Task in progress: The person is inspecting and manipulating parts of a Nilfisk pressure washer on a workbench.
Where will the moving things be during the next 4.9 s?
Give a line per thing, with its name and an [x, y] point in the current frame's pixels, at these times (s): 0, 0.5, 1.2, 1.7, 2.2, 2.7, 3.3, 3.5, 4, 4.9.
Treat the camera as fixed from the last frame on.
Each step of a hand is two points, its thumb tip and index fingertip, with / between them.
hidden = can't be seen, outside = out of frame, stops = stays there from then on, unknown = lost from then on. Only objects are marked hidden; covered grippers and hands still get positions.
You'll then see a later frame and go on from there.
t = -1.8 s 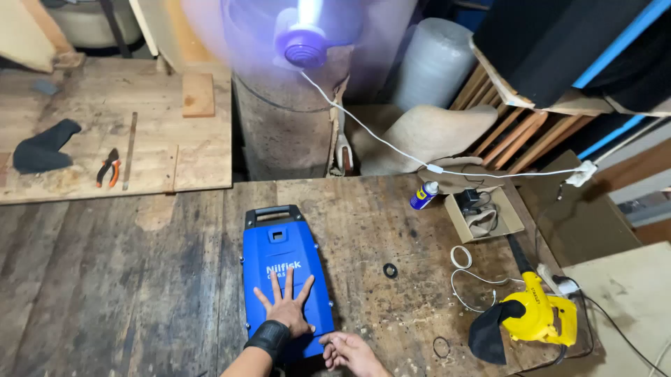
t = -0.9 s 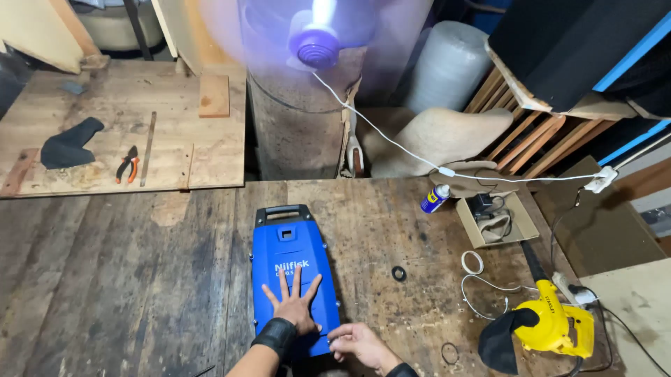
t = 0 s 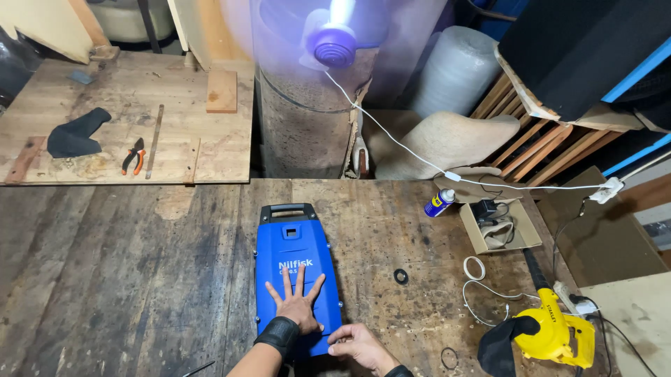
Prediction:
right hand: [330, 349]/[330, 343] [341, 328]/[328, 337] [330, 331]/[331, 342] [338, 343]/[330, 339] [335, 340]/[325, 337] [338, 326]/[330, 340] [329, 342]/[333, 343] [334, 340]/[327, 336] [332, 329]/[333, 342] [342, 346]/[330, 339]

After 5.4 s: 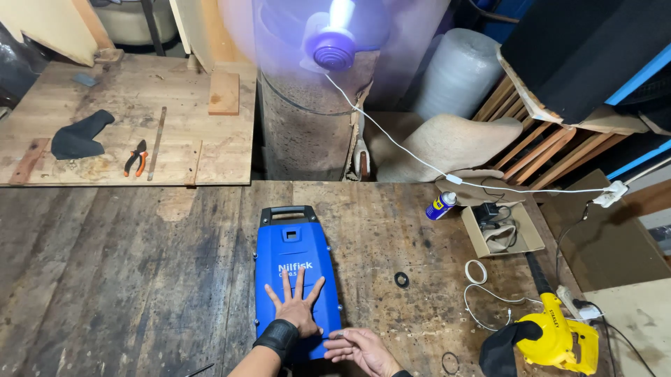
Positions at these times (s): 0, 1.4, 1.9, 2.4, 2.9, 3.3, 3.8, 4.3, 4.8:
blue Nilfisk pressure washer: [297, 281] [296, 278] [297, 276] [297, 276] [295, 274] [285, 278] [291, 270] [283, 278] [279, 277]
left hand: [322, 333]/[322, 278] [321, 333]/[321, 275] [321, 334]/[321, 276] [323, 334]/[322, 275] [319, 329]/[321, 273] [331, 313]/[305, 265] [329, 319]/[310, 258] [328, 325]/[308, 262] [323, 332]/[310, 272]
right hand: [347, 328]/[332, 333] [335, 334]/[326, 339] [326, 332]/[327, 341] [326, 351]/[325, 348] [343, 341]/[334, 338] [356, 340]/[346, 336] [356, 342]/[345, 333] [345, 341]/[337, 338] [344, 350]/[336, 348]

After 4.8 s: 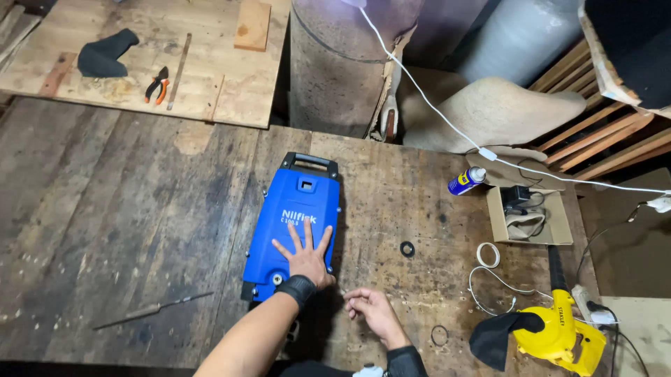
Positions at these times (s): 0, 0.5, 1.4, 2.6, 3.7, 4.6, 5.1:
blue Nilfisk pressure washer: [295, 228] [269, 240] [296, 248] [327, 245] stops
small metal hex key: [345, 296] [328, 324] hidden [349, 287] [357, 291] [358, 289] [349, 298]
left hand: [333, 285]/[326, 227] [303, 282]/[308, 237] [327, 298]/[338, 268] [319, 321]/[332, 271] [331, 332]/[335, 270] stops
right hand: [351, 304]/[344, 301] [334, 331]/[328, 329] [342, 319]/[337, 309] [354, 290]/[349, 287] [359, 292]/[354, 291] [360, 290]/[356, 292] [356, 291]/[346, 295]

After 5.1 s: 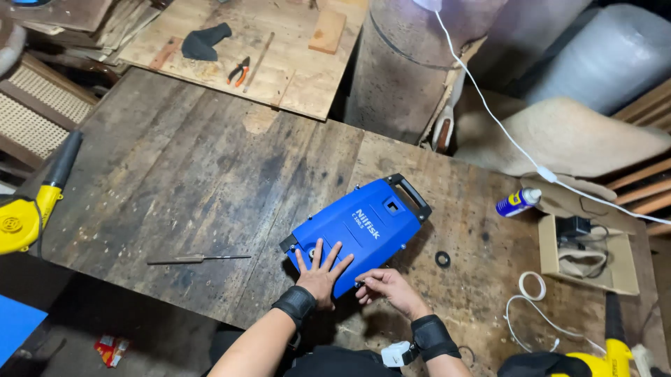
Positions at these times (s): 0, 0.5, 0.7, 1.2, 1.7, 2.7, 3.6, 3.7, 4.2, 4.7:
small metal hex key: [359, 284] [361, 284] [358, 281] [345, 276] [354, 280] [356, 282] [356, 288] [354, 287] [349, 279] [359, 282]
right hand: [366, 278]/[357, 280] [367, 272]/[356, 285] [360, 270]/[355, 287] [345, 277]/[359, 294] [354, 277]/[354, 291] [360, 285]/[352, 282] [355, 293]/[353, 287] [359, 287]/[353, 284] [351, 277]/[353, 289] [363, 279]/[353, 281]

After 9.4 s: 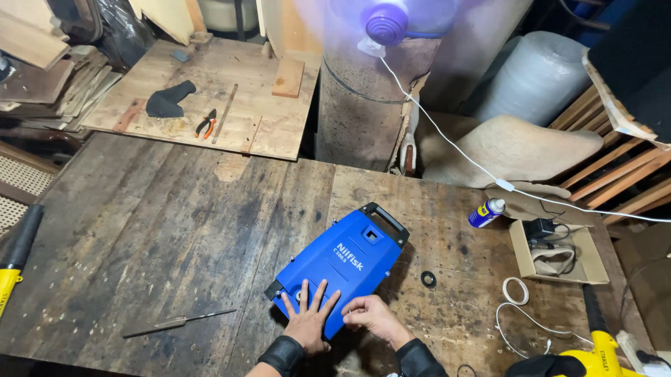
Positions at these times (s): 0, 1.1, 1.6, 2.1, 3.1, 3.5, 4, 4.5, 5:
small metal hex key: [345, 313] [348, 318] [368, 299] [396, 241] [406, 280] [408, 281] [379, 285] [370, 299] [366, 297]
left hand: [328, 352]/[337, 292] [331, 351]/[336, 290] [322, 347]/[338, 291] [318, 340]/[342, 294] [288, 286]/[316, 260] [327, 303]/[335, 256] [346, 316]/[356, 267] stops
right hand: [344, 319]/[344, 318] [345, 325]/[350, 323] [369, 295]/[370, 308] [394, 240]/[393, 248] [411, 276]/[407, 280] [405, 276]/[403, 281] [386, 282]/[377, 286] [371, 294]/[368, 305] [367, 292]/[367, 304]

